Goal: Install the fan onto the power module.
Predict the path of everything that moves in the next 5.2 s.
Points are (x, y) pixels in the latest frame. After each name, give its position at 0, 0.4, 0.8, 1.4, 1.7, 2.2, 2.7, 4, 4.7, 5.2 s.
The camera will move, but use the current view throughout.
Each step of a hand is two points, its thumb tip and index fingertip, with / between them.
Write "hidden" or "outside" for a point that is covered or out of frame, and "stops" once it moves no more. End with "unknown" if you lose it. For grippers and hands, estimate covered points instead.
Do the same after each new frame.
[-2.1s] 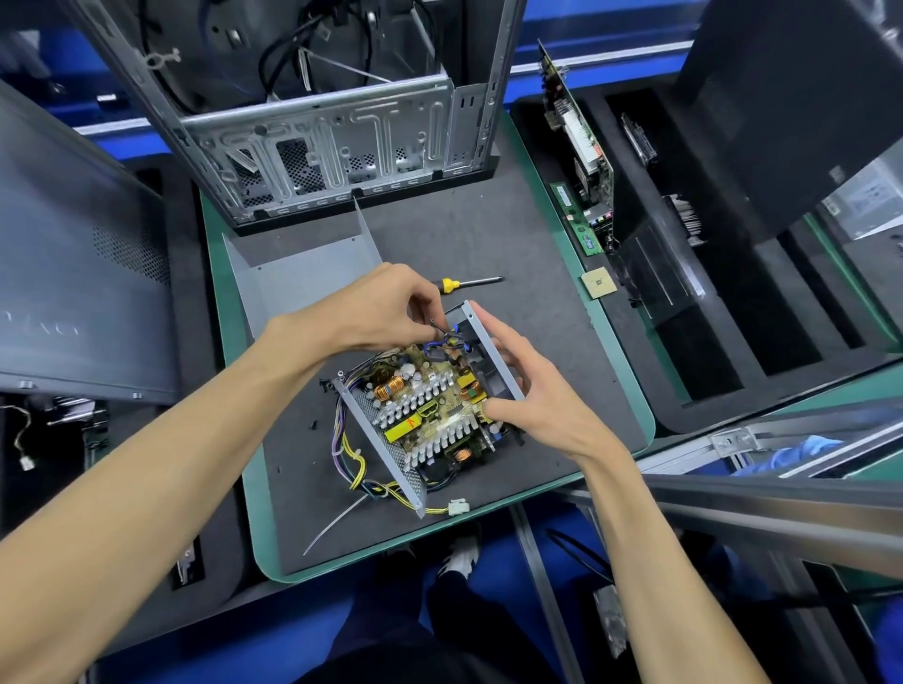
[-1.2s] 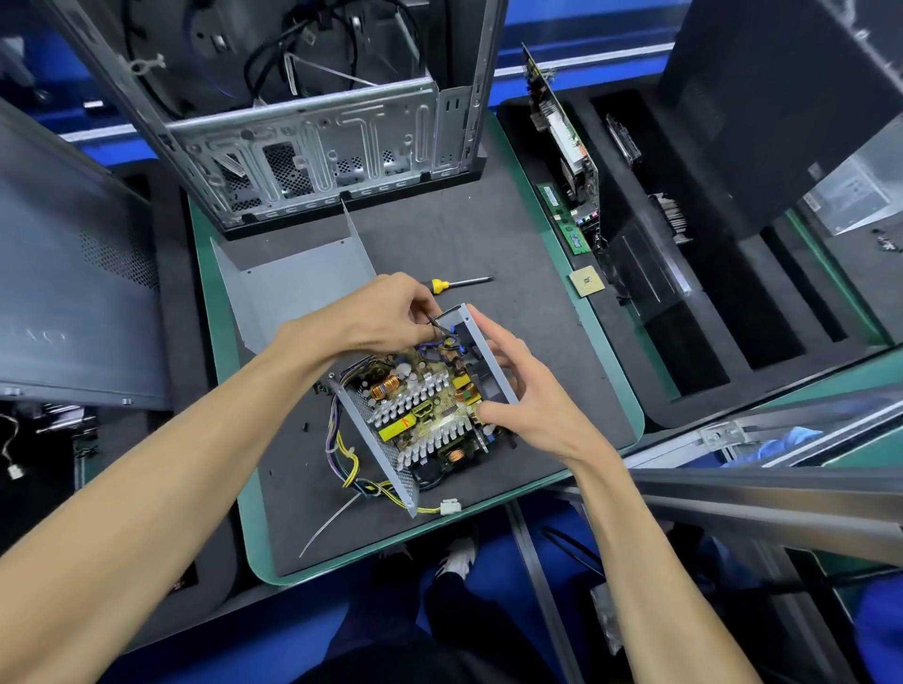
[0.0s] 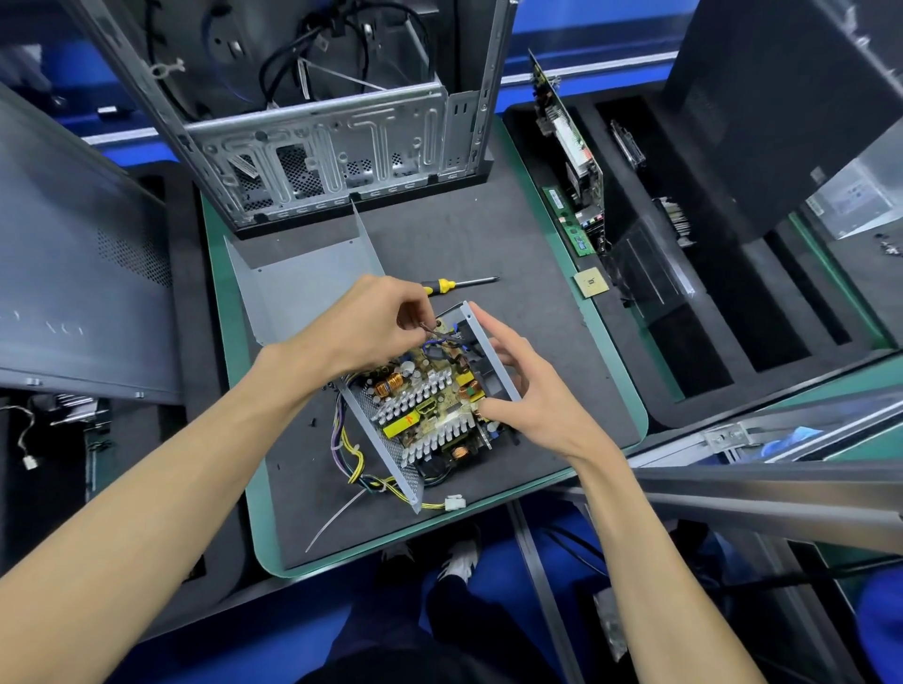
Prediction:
metal power supply unit with fan grille: (423, 403) (421, 403) (419, 403) (417, 406) (413, 410) (414, 409) (416, 406) (406, 409) stops
left hand: (417, 331)/(431, 334) (420, 332)/(429, 330) (419, 331)/(427, 331) (418, 334)/(426, 327) (428, 322)/(438, 310) (417, 336)/(408, 302) (399, 323)/(402, 317) (403, 339)/(409, 336) stops
right hand: (477, 405)/(468, 309) (476, 409)/(465, 310) (475, 410)/(461, 308) (472, 410)/(457, 307) (463, 413)/(442, 310) (465, 408)/(446, 307) (466, 409)/(446, 307) (457, 408)/(434, 305) stops

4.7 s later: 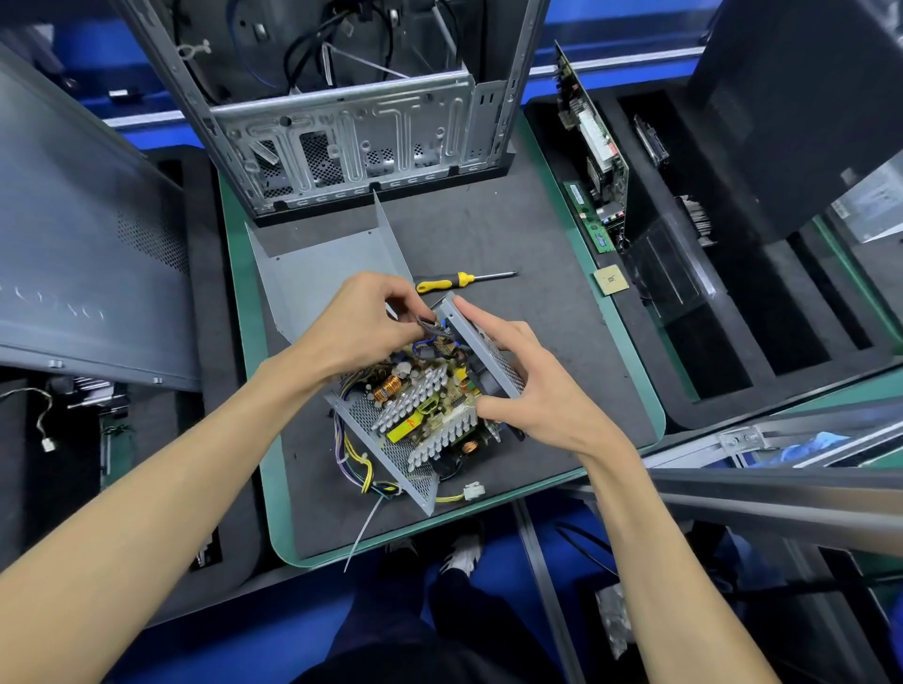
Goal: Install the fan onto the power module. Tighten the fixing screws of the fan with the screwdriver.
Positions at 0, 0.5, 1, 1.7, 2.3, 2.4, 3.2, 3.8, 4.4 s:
metal power supply unit with fan grille: (426, 402) (426, 402) (422, 401) (429, 400) (533, 373) (517, 363) (501, 376) (511, 364) (485, 372)
left hand: (425, 327)/(432, 325) (425, 331)/(428, 329) (426, 332)/(419, 326) (436, 324)/(441, 322) (393, 307)/(408, 308) (395, 318)/(410, 319) (327, 414)/(316, 406) (417, 321)/(417, 320) (432, 300)/(442, 307)
right hand: (476, 400)/(458, 297) (473, 401)/(456, 297) (470, 402)/(449, 301) (481, 404)/(464, 300) (545, 353)/(547, 240) (516, 346)/(530, 245) (495, 276)/(512, 255) (545, 235)/(519, 257) (495, 267)/(502, 301)

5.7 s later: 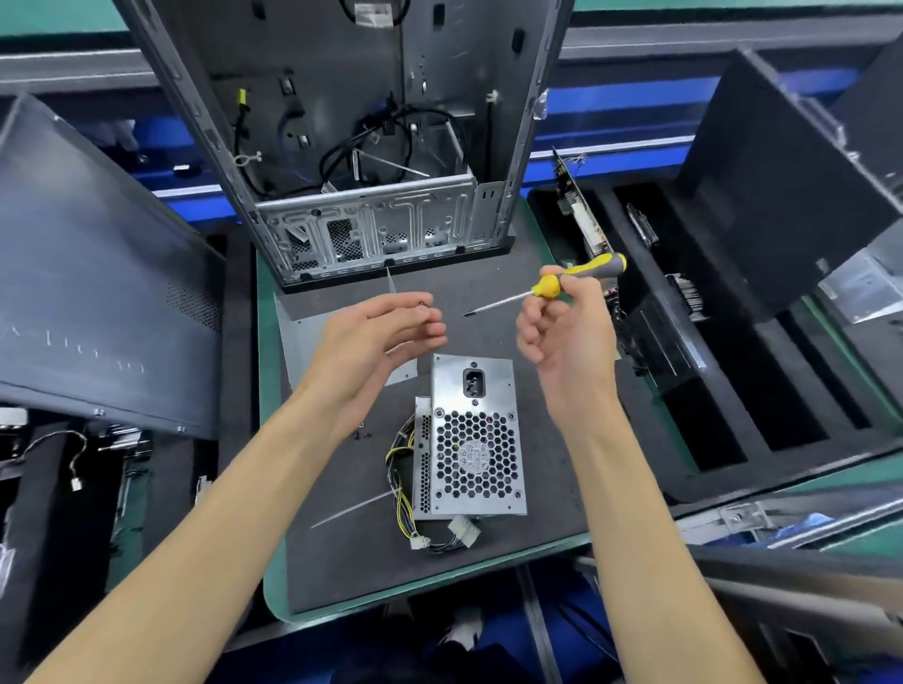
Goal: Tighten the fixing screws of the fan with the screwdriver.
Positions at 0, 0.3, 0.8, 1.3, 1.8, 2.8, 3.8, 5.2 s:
yellow and black screwdriver: (550, 285) (567, 350) (583, 416) (577, 433) (612, 439) (562, 414) (547, 410) (502, 403)
small black screw: hidden (468, 352) (467, 393) (450, 386) (479, 394) (459, 411) (447, 419) (436, 439)
left hand: (426, 316)/(432, 306) (452, 341)/(458, 332) (455, 373)/(461, 370) (440, 376)/(449, 367) (460, 375)/(465, 371) (447, 464)/(458, 443) (444, 449)/(456, 432) (442, 448)/(454, 430)
right hand: (555, 281)/(541, 279) (556, 327)/(550, 325) (561, 368)/(551, 357) (552, 378)/(543, 364) (574, 381)/(565, 369) (557, 369)/(540, 376) (549, 367)/(531, 373) (491, 362)/(485, 364)

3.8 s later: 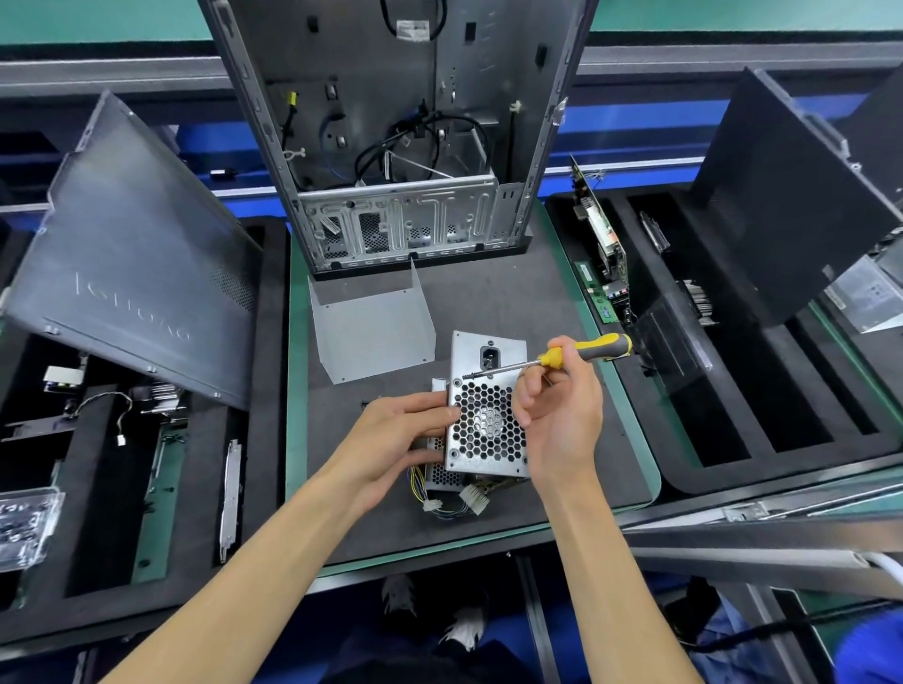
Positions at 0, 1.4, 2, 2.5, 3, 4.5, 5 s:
yellow and black screwdriver: (553, 358) (519, 336) (483, 338) (476, 333) (467, 338) stops
small black screw: (464, 378) (457, 381) (454, 381) (451, 381) (451, 382) (450, 385) (447, 388)
right hand: (558, 343)/(542, 347) (505, 328)/(500, 330) (443, 320)/(481, 337) (477, 298)/(451, 278) (471, 296)/(468, 305) (459, 270)/(460, 284) (479, 271)/(429, 268)

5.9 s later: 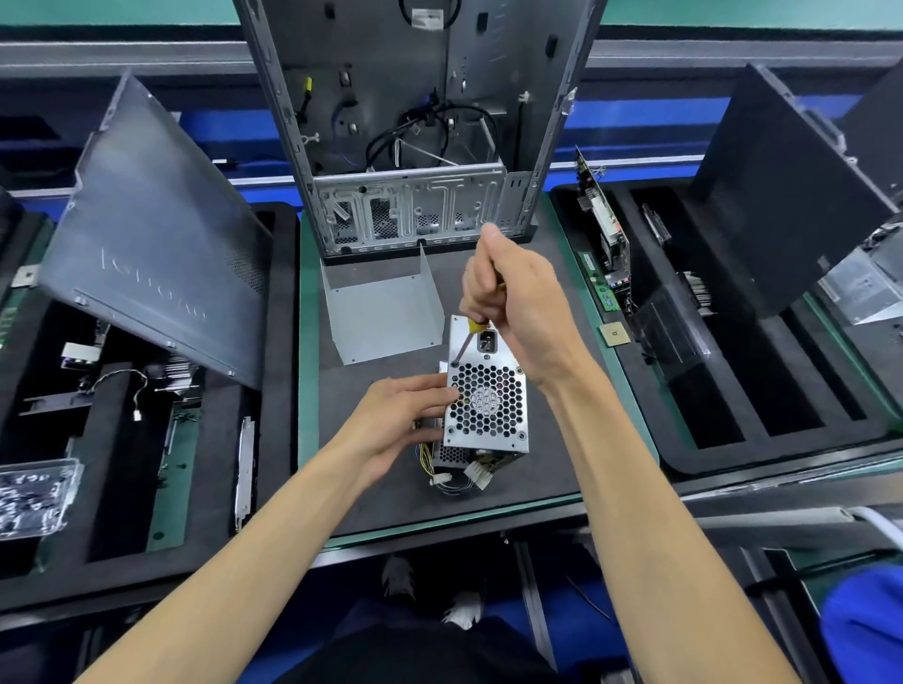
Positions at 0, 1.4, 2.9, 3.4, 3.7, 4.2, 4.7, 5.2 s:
metal power supply unit with fan grille: (484, 395) (487, 393) (487, 393) (491, 390) (491, 390) (484, 397) (479, 408) (476, 413)
yellow and black screwdriver: (478, 322) (501, 338) (577, 324) (562, 377) (549, 389) (523, 394) (501, 385) (491, 394)
small black screw: hidden hidden (497, 334) (497, 417) (486, 440) (473, 448) stops
left hand: (458, 396)/(465, 382) (364, 384)/(371, 385) (486, 329)/(492, 333) (470, 441)/(469, 425) (466, 447)/(472, 425) (465, 445)/(469, 425) (462, 445)/(465, 426) (464, 445)/(461, 426)
right hand: (478, 234)/(485, 292) (543, 270)/(540, 308) (663, 275)/(637, 313) (624, 297)/(608, 348) (591, 319)/(575, 374) (551, 326)/(529, 376) (505, 334)/(485, 387) (500, 329)/(454, 378)

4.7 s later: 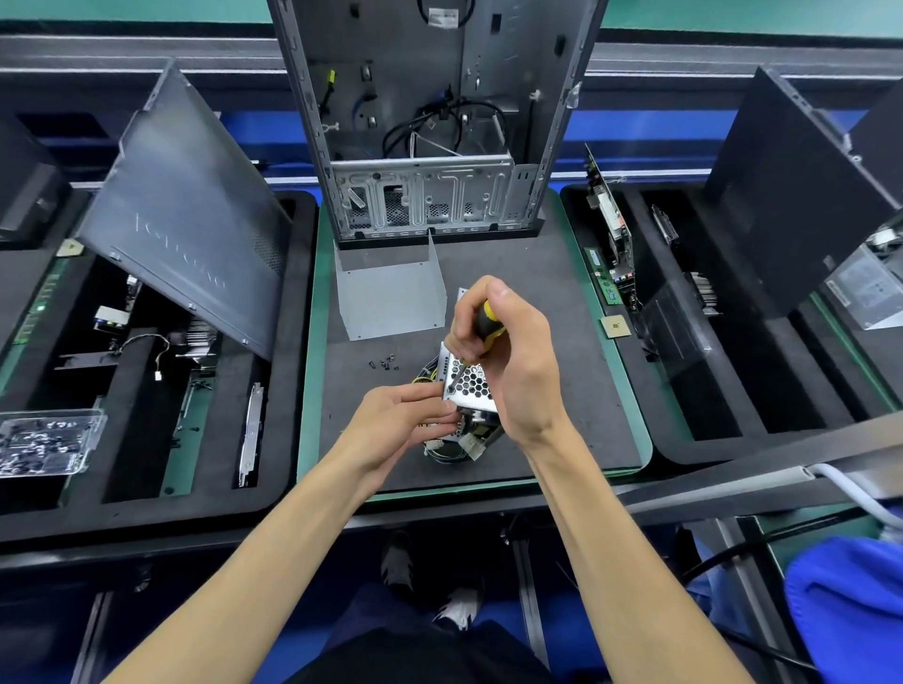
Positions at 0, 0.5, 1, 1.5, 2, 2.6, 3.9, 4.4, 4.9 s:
yellow and black screwdriver: (480, 333) (470, 342) (467, 344) (465, 336) (455, 339) (448, 343) (452, 354) (452, 365) (450, 368)
small black screw: (450, 391) (449, 392) (448, 394) (449, 395) (449, 397) (433, 394) (425, 404) stops
left hand: (452, 409)/(456, 394) (453, 409)/(452, 392) (449, 411)/(446, 394) (448, 412)/(443, 395) (446, 412)/(448, 397) (355, 375)/(356, 374) (407, 368)/(420, 361) (408, 379)/(420, 373) (411, 381)/(424, 378)
right hand: (485, 287)/(464, 333) (481, 282)/(436, 324) (466, 287)/(455, 299) (473, 274)/(448, 282) (465, 280)/(426, 277) (440, 286)/(449, 301) (469, 298)/(447, 307) (443, 313)/(461, 325) (470, 305)/(453, 317)

